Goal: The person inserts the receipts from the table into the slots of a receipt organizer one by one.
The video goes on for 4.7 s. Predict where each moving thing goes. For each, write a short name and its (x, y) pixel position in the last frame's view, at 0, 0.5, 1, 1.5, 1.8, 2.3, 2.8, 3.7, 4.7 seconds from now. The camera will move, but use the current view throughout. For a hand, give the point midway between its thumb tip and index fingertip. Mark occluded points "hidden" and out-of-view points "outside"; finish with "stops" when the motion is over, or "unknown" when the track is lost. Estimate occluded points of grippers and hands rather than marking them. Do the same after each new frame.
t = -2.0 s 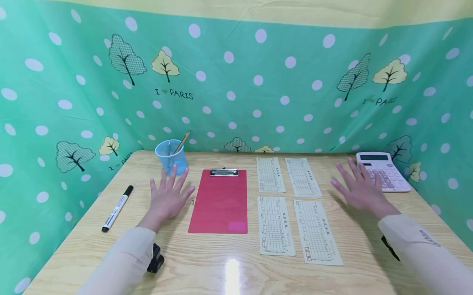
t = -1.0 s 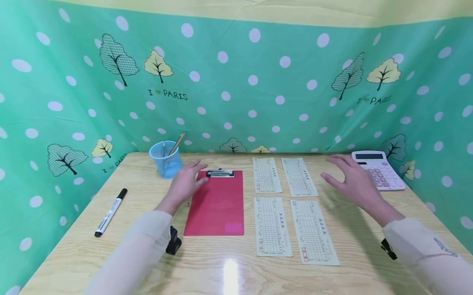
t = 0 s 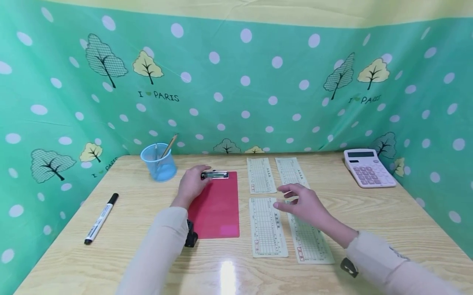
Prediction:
red clipboard: (214, 204) (215, 203) (216, 205) (217, 213) (218, 216) stops
left hand: (207, 174) (208, 175) (210, 177) (208, 182) (208, 186) stops
right hand: (275, 198) (273, 204) (270, 209) (268, 211) (268, 212) (269, 215) (267, 218) (268, 221) (271, 217)

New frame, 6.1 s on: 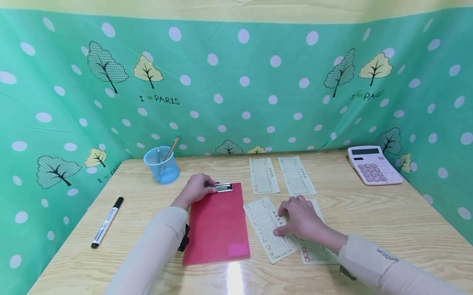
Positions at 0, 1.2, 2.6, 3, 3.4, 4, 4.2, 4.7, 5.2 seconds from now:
paper receipt: (271, 229) (270, 221) (224, 228) (223, 229) (223, 229) (220, 213) (219, 209) (219, 206) (220, 205)
right hand: (274, 228) (275, 218) (225, 220) (225, 215) (235, 224) (232, 210) (230, 206) (232, 201) (233, 199)

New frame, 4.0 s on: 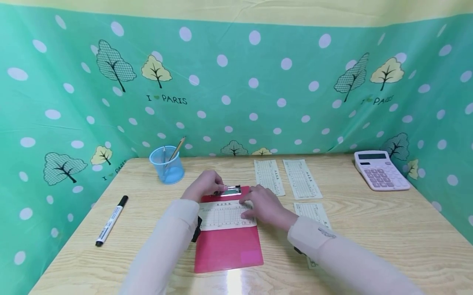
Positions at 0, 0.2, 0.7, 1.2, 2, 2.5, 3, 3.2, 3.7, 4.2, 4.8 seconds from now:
paper receipt: (226, 215) (225, 210) (225, 207) (225, 206) stops
right hand: (237, 213) (236, 208) (237, 203) (239, 201) (236, 195) stops

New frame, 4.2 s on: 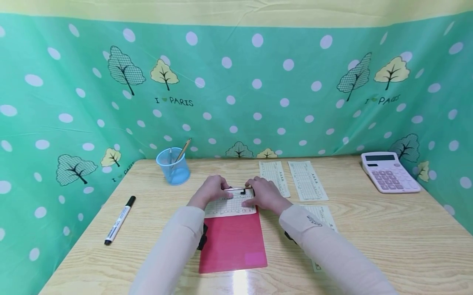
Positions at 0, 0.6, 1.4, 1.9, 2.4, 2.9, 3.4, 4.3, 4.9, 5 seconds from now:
paper receipt: (320, 216) (320, 216) (320, 216) (320, 216) (320, 216) (328, 240) (324, 237) (299, 222) (256, 226) (250, 226)
right hand: (241, 197) (243, 197) (287, 187) (317, 199) (325, 218) (320, 224) (324, 228) (297, 213) (254, 220) (248, 219)

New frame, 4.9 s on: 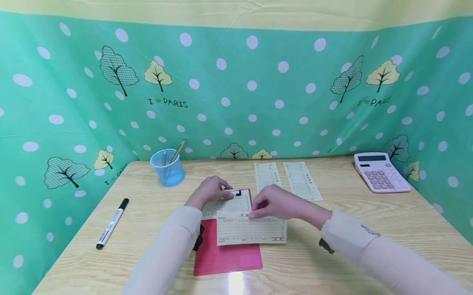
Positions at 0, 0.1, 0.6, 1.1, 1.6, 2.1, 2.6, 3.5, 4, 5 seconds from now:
paper receipt: (251, 228) (246, 227) (230, 226) (228, 223) (227, 223) (227, 220) (226, 218) (226, 214) (226, 210) (226, 208)
right hand: (250, 221) (244, 221) (225, 217) (222, 213) (239, 211) (243, 213) (239, 209) (239, 210) (241, 205) (240, 205)

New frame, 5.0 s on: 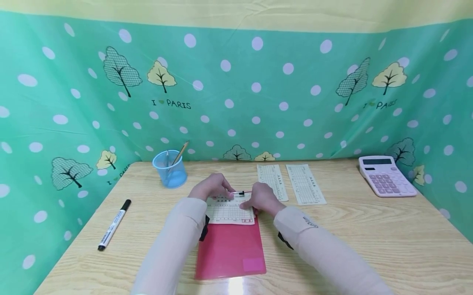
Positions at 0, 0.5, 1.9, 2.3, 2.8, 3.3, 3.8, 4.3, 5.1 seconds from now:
right hand: (243, 208) (243, 207) (244, 206) (252, 205) (272, 188) (283, 187) (279, 192) (279, 194) (285, 187)

